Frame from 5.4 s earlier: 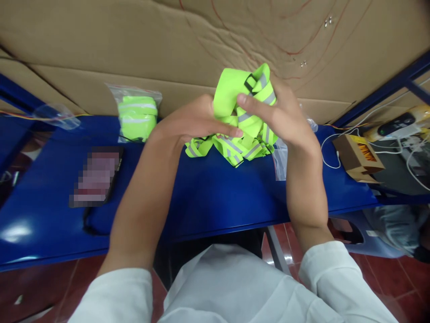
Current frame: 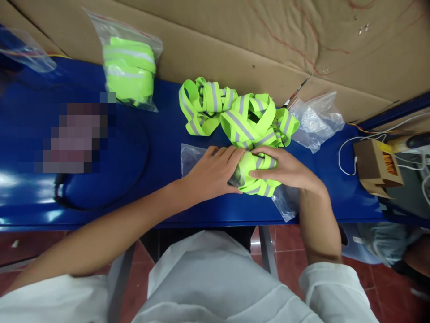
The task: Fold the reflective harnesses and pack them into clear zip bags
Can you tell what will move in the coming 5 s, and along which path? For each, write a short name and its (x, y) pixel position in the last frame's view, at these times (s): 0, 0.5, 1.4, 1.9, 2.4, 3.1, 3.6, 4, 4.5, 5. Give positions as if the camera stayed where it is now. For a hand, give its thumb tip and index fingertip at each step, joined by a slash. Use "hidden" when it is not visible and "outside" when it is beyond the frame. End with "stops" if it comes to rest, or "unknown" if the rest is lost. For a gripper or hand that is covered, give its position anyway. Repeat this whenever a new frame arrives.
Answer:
folded neon reflective harness: (257, 173) (252, 170) (246, 166) (244, 170) (239, 170) (218, 170) (206, 167) (208, 192) (218, 180) (223, 177)
clear zip bag: (210, 164) (203, 161) (183, 161) (171, 163) (176, 165) (203, 183) (224, 184) (222, 204) (213, 169) (201, 159)
left hand: (237, 184)/(243, 153) (229, 174)/(241, 149) (238, 185)/(242, 143) (234, 179)/(253, 143) (232, 179)/(248, 144) (251, 179)/(268, 144) (256, 169)/(270, 138) (240, 172)/(239, 154) (233, 148)/(220, 145) (224, 133)/(227, 144)
right hand: (248, 176)/(250, 158) (242, 170)/(250, 154) (241, 163)/(248, 152) (234, 163)/(243, 151) (242, 164)/(239, 156) (239, 171)/(240, 175) (247, 193)/(240, 187) (241, 187)/(237, 184) (245, 157)/(246, 151) (250, 160)/(253, 155)

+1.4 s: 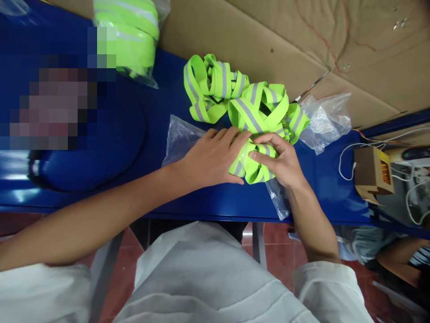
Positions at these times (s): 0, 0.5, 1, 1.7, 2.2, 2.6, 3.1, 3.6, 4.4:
folded neon reflective harness: (253, 161) (250, 165) (245, 164) (223, 162) (211, 158) (212, 185) (223, 173) (229, 171) (227, 183)
clear zip bag: (198, 148) (199, 151) (199, 148) (212, 158) (215, 155) (217, 182) (223, 167) (231, 163) (229, 175)
left hand: (240, 180)/(249, 136) (237, 173)/(262, 138) (234, 173)/(257, 138) (254, 175)/(279, 140) (261, 166)/(282, 133) (249, 167)/(247, 147) (245, 140)/(229, 135) (237, 122)/(237, 135) (252, 149)/(249, 146)
right hand: (248, 157)/(255, 146) (240, 157)/(250, 144) (248, 158)/(246, 149) (244, 166)/(245, 169) (254, 190)/(244, 183) (248, 183)/(243, 179) (255, 152)/(254, 145) (259, 155)/(262, 150) (259, 171)/(258, 169)

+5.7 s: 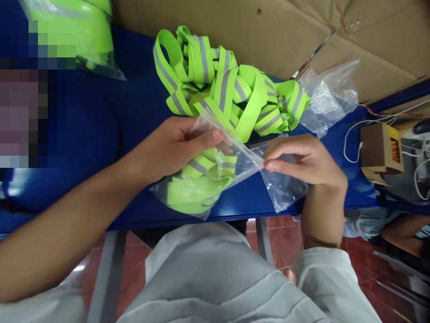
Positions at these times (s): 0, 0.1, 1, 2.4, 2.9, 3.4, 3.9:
folded neon reflective harness: (200, 180) (206, 182) (209, 164) (220, 180) (222, 187) (221, 192) (219, 197)
clear zip bag: (207, 167) (211, 164) (213, 150) (222, 169) (223, 178) (222, 183) (220, 188)
left hand: (231, 135)/(229, 148) (227, 127)/(226, 140) (205, 103)/(226, 119) (223, 129)/(236, 145) (228, 141)/(236, 155) (234, 148)/(224, 168) (250, 176)/(239, 167)
right hand: (260, 172)/(261, 171) (266, 157)/(267, 157) (256, 147)/(261, 147) (244, 156)/(253, 154) (240, 159)/(248, 157) (238, 159)/(246, 159) (236, 161)/(243, 162)

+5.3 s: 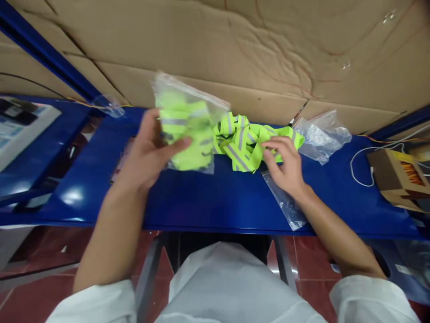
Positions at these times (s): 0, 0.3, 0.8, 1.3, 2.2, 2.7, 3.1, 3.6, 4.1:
folded neon reflective harness: (186, 132) (175, 127) (205, 132) stops
clear zip bag: (188, 124) (175, 120) (204, 130) (203, 126) stops
loose neon reflective harness with buckle: (257, 146) (257, 146) (257, 146) (271, 149) (268, 155) (256, 162) (248, 169) (236, 162) (243, 168)
loose neon reflective harness: (225, 131) (221, 126) (238, 134) (239, 130) stops
left hand: (207, 147)/(191, 118) (183, 128)/(155, 103) (209, 126)/(199, 102) (253, 186)/(252, 172) (242, 168)/(246, 162) (229, 140)/(236, 150) (245, 152)/(239, 145) (226, 150)/(229, 142) (232, 147)/(229, 143)
right hand: (271, 150)/(266, 146) (210, 147)/(208, 128) (236, 147)/(234, 133) (282, 143)/(277, 138) (294, 133)/(291, 129) (259, 154)/(266, 130) (250, 179)/(247, 153) (270, 170)/(270, 136) (253, 164)/(254, 148)

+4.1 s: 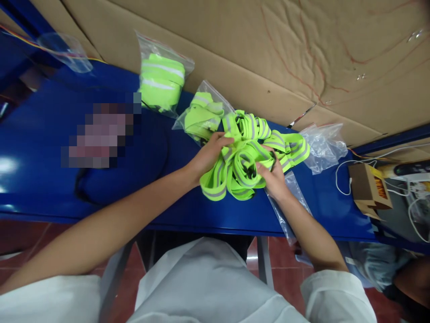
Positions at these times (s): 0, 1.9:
loose neon reflective harness with buckle: (243, 167) (255, 161)
right hand: (254, 163)/(255, 146) (286, 155)/(285, 149)

